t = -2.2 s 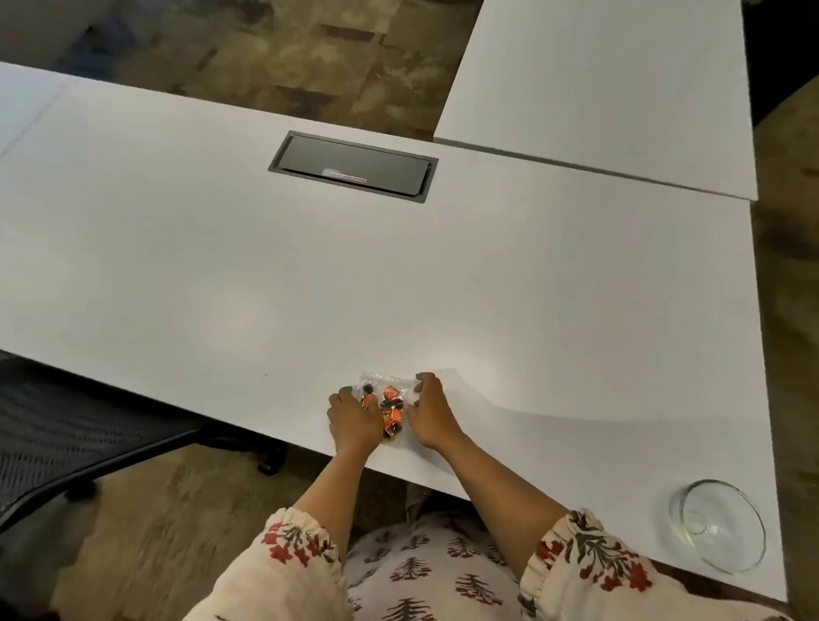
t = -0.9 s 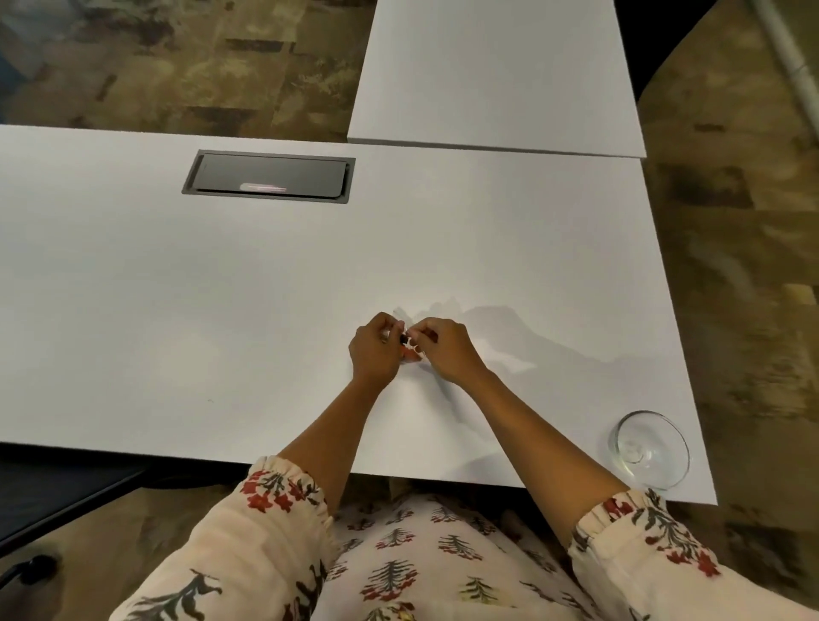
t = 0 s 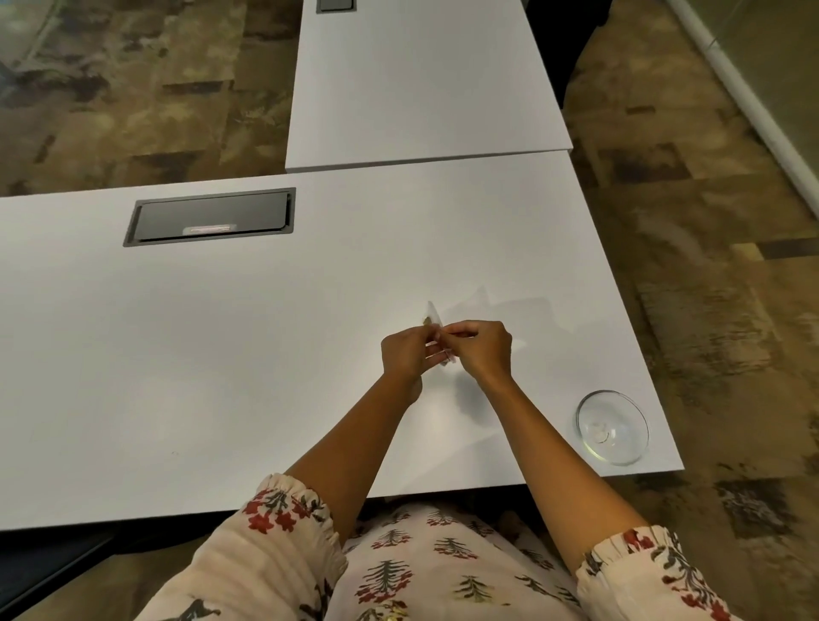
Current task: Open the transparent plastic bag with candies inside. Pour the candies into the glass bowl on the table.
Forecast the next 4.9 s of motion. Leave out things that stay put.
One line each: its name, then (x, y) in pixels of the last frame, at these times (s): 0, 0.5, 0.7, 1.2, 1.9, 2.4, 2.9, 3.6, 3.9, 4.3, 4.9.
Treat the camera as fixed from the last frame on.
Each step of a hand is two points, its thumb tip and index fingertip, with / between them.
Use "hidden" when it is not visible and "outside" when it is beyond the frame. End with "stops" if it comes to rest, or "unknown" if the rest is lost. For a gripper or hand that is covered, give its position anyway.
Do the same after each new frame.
transparent plastic bag: (438, 334) (441, 341) (441, 335) (441, 330) (443, 328) (453, 329) (461, 340) (524, 350) (538, 354) (583, 377) (646, 436)
orange wrapped candies: hidden hidden hidden hidden hidden (455, 335) (458, 345) (521, 359) (542, 357) (597, 388) (660, 440)
left hand: (433, 337)/(440, 336) (435, 337)/(443, 338) (436, 333)/(444, 335) (436, 332)/(444, 333) (434, 325)/(441, 328) (441, 330)/(446, 327) (449, 327)/(443, 322) (508, 332)/(511, 327) (511, 340)/(517, 335) (543, 360)/(549, 358) (570, 445)/(585, 416)
right hand: (437, 330)/(444, 329) (448, 329)/(445, 331) (452, 328)/(445, 329) (451, 328)/(444, 327) (447, 318)/(445, 319) (470, 323)/(469, 315) (484, 334)/(486, 324) (524, 321)/(495, 327) (544, 336)/(517, 344) (617, 364)/(587, 365) (678, 411)/(656, 425)

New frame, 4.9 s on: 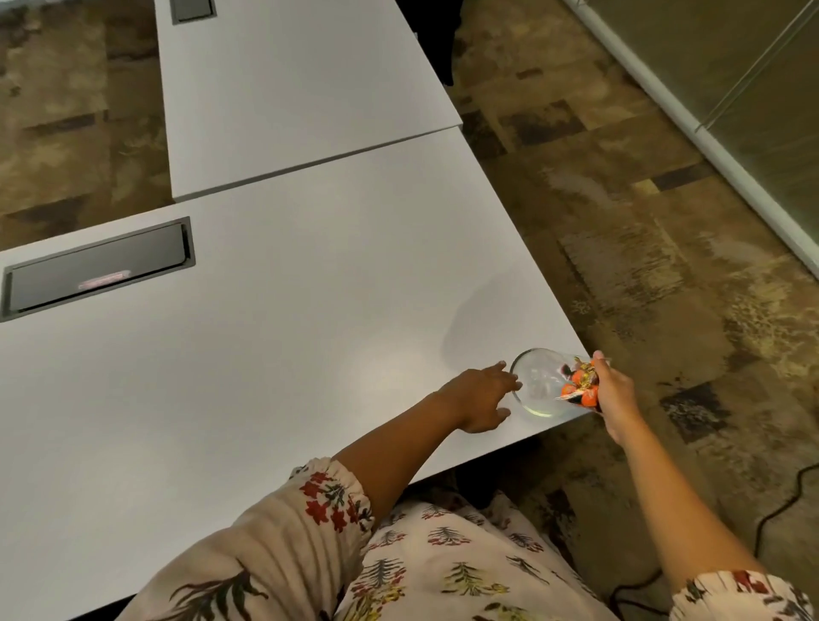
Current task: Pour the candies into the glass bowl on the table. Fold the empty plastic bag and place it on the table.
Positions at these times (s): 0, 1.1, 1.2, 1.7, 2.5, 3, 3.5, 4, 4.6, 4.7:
transparent plastic bag: (573, 382) (571, 373) (571, 374) (573, 374) (493, 346) (422, 350) (374, 367) (278, 411) (242, 445) (240, 447)
orange wrapped candies: (581, 384) (537, 384) stops
left hand: (504, 411)/(514, 379) (498, 431)/(515, 392) (498, 431)/(515, 391) (498, 430)/(515, 390) (485, 366)/(477, 360) (399, 349)/(402, 349) (328, 366)/(338, 366) (231, 422)/(242, 422) (200, 479)/(197, 478) (200, 477)/(188, 487)
right hand: (593, 352)/(580, 369) (579, 349)/(573, 356) (581, 349)/(570, 362) (583, 344)/(574, 366) (523, 338)/(512, 335) (443, 357)/(441, 354) (405, 383)/(403, 385) (368, 387)/(366, 389) (360, 391)/(357, 393) (363, 390)/(360, 393)

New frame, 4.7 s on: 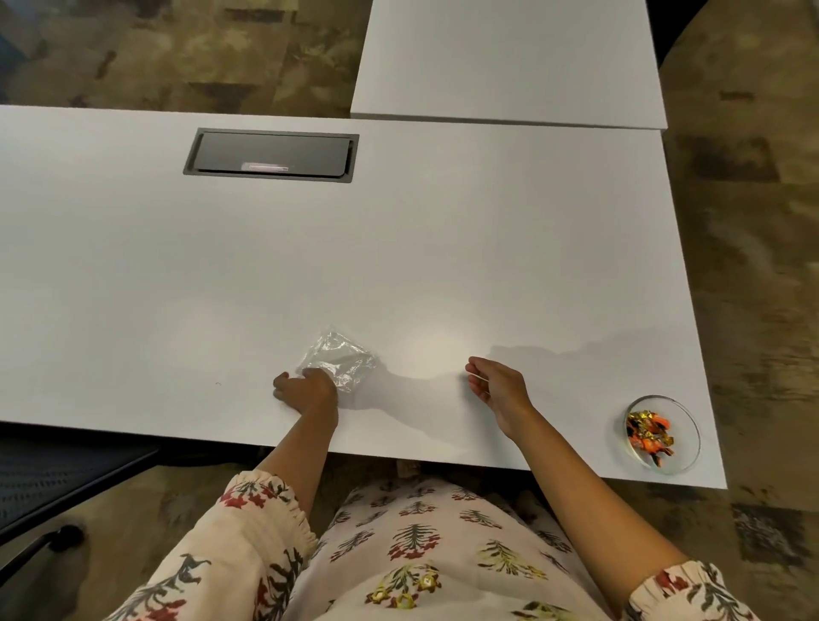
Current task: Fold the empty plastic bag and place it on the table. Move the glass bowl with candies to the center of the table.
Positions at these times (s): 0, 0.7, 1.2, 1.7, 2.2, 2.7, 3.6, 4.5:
orange wrapped candies: (650, 435) (650, 435) (650, 435) (650, 435) (659, 432) (638, 392) (507, 293) (485, 261)
clear glass bowl: (662, 434) (662, 434) (662, 434) (662, 434) (666, 434) (643, 393) (512, 290) (485, 255)
left hand: (304, 373)/(289, 376) (445, 330)/(428, 309) (579, 354)/(575, 340) (632, 373)/(643, 393) (643, 374)/(667, 401) (608, 336)/(634, 356) (461, 257)/(495, 263) (441, 231)/(468, 235)
right hand: (475, 362)/(469, 363) (583, 385)/(562, 375) (705, 420)/(681, 400) (727, 456)/(705, 435) (708, 449)/(678, 426) (677, 400)/(658, 378) (548, 281)/(523, 270) (509, 243)/(493, 239)

